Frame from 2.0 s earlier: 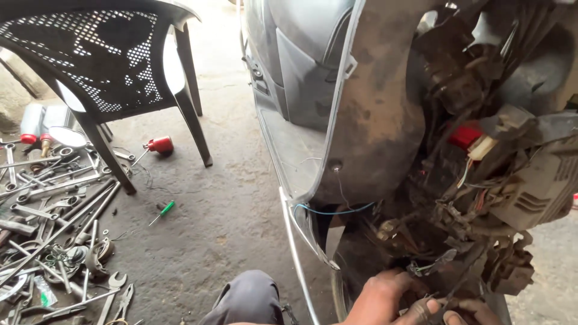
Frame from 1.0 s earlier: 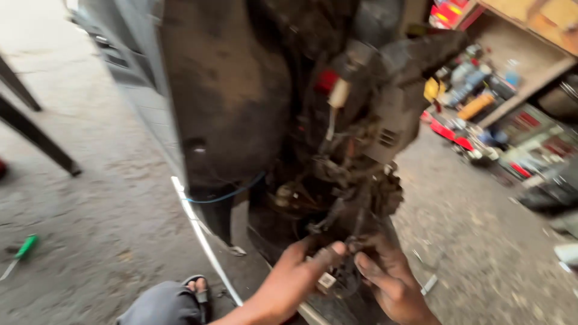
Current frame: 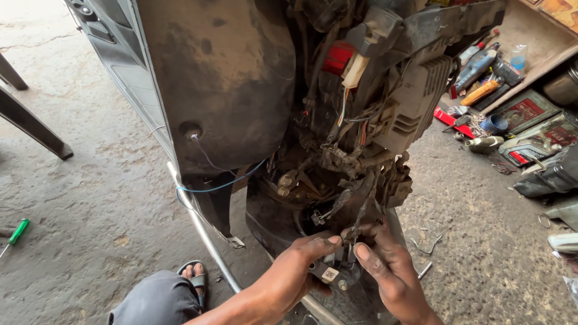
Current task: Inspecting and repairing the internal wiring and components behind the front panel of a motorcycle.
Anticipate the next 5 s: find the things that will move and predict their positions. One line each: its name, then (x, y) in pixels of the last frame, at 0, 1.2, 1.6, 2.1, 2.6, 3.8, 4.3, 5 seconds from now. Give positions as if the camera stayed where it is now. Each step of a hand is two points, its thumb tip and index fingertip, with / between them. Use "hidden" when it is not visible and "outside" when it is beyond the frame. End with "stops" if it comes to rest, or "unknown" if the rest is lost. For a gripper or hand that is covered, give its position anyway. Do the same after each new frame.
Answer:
round black horn with metal bracket: (341, 274) (334, 274) (332, 271) (349, 279) (347, 284) (341, 291) (339, 289) (337, 288)
black sleeved horn cable: (357, 224) (363, 226) (365, 225) (369, 221) (371, 223) (371, 230) stops
left hand: (330, 237)/(347, 249) (326, 242)/(346, 248) (329, 239)/(341, 247) (342, 235)/(368, 257) (340, 237)/(367, 264) (343, 251)/(340, 290) (345, 247)/(345, 274) (345, 250)/(351, 276)
right hand: (361, 246)/(347, 236) (355, 250)/(344, 237) (355, 250)/(346, 234) (366, 248)/(353, 232) (367, 254)/(353, 239) (371, 264)/(358, 247) (367, 253)/(358, 249) (370, 258)/(361, 251)

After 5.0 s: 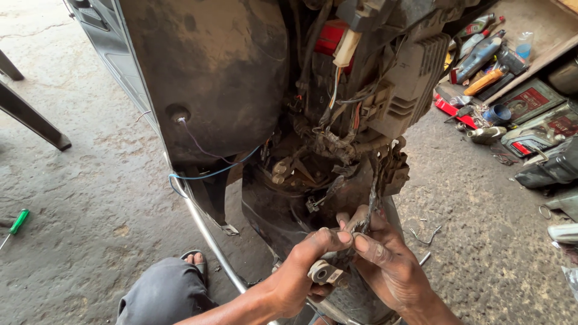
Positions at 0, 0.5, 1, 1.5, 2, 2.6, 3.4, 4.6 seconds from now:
round black horn with metal bracket: (330, 271) (328, 272) (330, 270) (330, 268) (323, 267) (295, 238) (320, 250) hidden
black sleeved horn cable: (368, 217) (364, 212) (358, 211) (358, 212) (356, 208) (330, 189) (348, 192) (348, 192)
left hand: (338, 234)/(344, 260) (331, 233)/(334, 266) (333, 219)/(352, 262) (335, 219)/(351, 264) (321, 215)/(346, 255) (274, 212)/(271, 216) (326, 247)/(312, 209) (333, 250)/(321, 219)
right hand: (363, 241)/(355, 235) (360, 241)/(354, 235) (362, 233)/(363, 236) (363, 238)/(362, 233) (372, 229)/(362, 215) (403, 210)/(409, 189) (354, 228)/(374, 194) (346, 234)/(361, 210)

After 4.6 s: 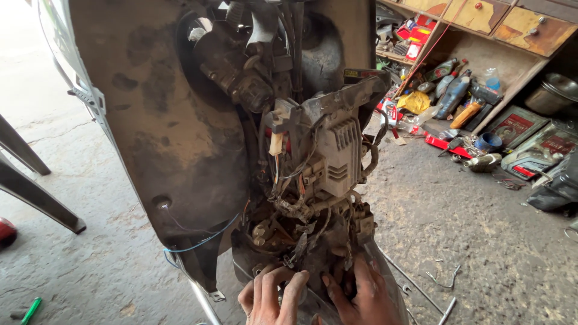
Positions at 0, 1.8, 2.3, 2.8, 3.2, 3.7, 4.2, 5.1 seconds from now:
round black horn with metal bracket: hidden hidden hidden hidden hidden hidden (277, 304) (294, 300)
left hand: (313, 299)/(302, 271) (277, 259)/(281, 270) (275, 260)/(282, 275) (301, 313)/(299, 296) (308, 308)/(302, 299) (304, 321)/(296, 305) (285, 314)/(282, 300) (299, 157)/(292, 137)

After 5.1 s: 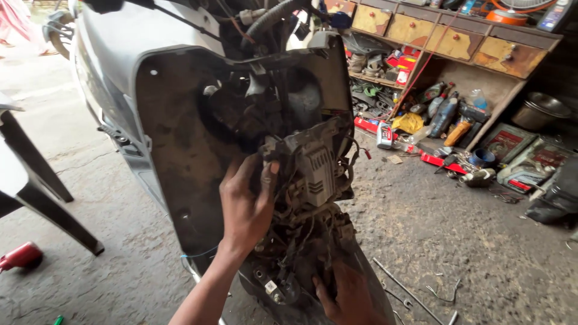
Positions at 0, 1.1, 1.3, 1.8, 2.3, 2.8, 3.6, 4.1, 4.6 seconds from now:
left hand: (271, 165)/(267, 151) (273, 169)/(270, 165) (272, 169)/(268, 166) (271, 168)/(268, 164) (271, 168)/(269, 165) (271, 168)/(270, 164) (273, 169)/(271, 168) (272, 171)/(266, 176) (273, 171)/(268, 173)

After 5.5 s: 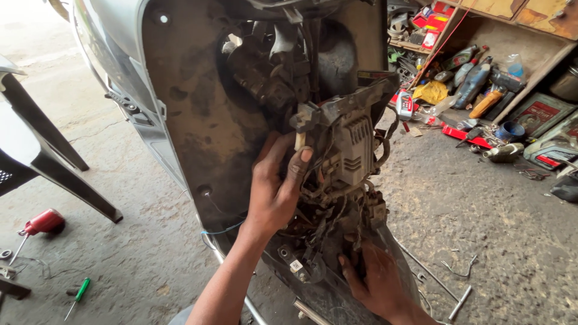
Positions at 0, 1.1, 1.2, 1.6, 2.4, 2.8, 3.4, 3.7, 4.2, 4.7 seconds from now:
left hand: (308, 150)/(309, 138) (299, 153)/(297, 140) (299, 153)/(296, 141) (298, 155)/(299, 160) (296, 162)/(304, 162) (293, 165)/(303, 169) (298, 165)/(299, 171) (295, 164)/(298, 175) (296, 170)/(299, 177) (308, 180)/(306, 168)
right hand: (345, 261)/(352, 242) (343, 259)/(353, 251) (343, 259)/(353, 248) (343, 257)/(351, 235) (343, 258)/(353, 245) (344, 258)/(357, 254) (344, 258)/(356, 255) (342, 257)/(353, 248) (362, 240)/(367, 236) (412, 211)/(411, 205)

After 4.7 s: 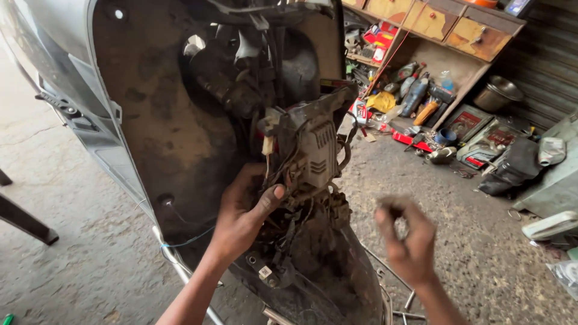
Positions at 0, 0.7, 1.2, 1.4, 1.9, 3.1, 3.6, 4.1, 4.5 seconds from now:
wire with small red connector: (364, 132) (375, 132) (382, 131) (390, 122) (388, 125) (382, 116) (388, 117) (383, 122) (383, 122)
left hand: (282, 189)/(279, 177) (281, 192)/(278, 183) (277, 192)/(273, 180) (275, 191)/(272, 178) (268, 193)/(265, 182) (270, 189)/(266, 181) stops
right hand: (379, 213)/(377, 208) (367, 141)/(365, 119) (378, 131)/(378, 121) (389, 130)/(394, 119) (387, 134)/(391, 124) (347, 148)/(344, 136) (353, 140)/(355, 132) (355, 143)/(354, 142) (340, 177)/(333, 150)

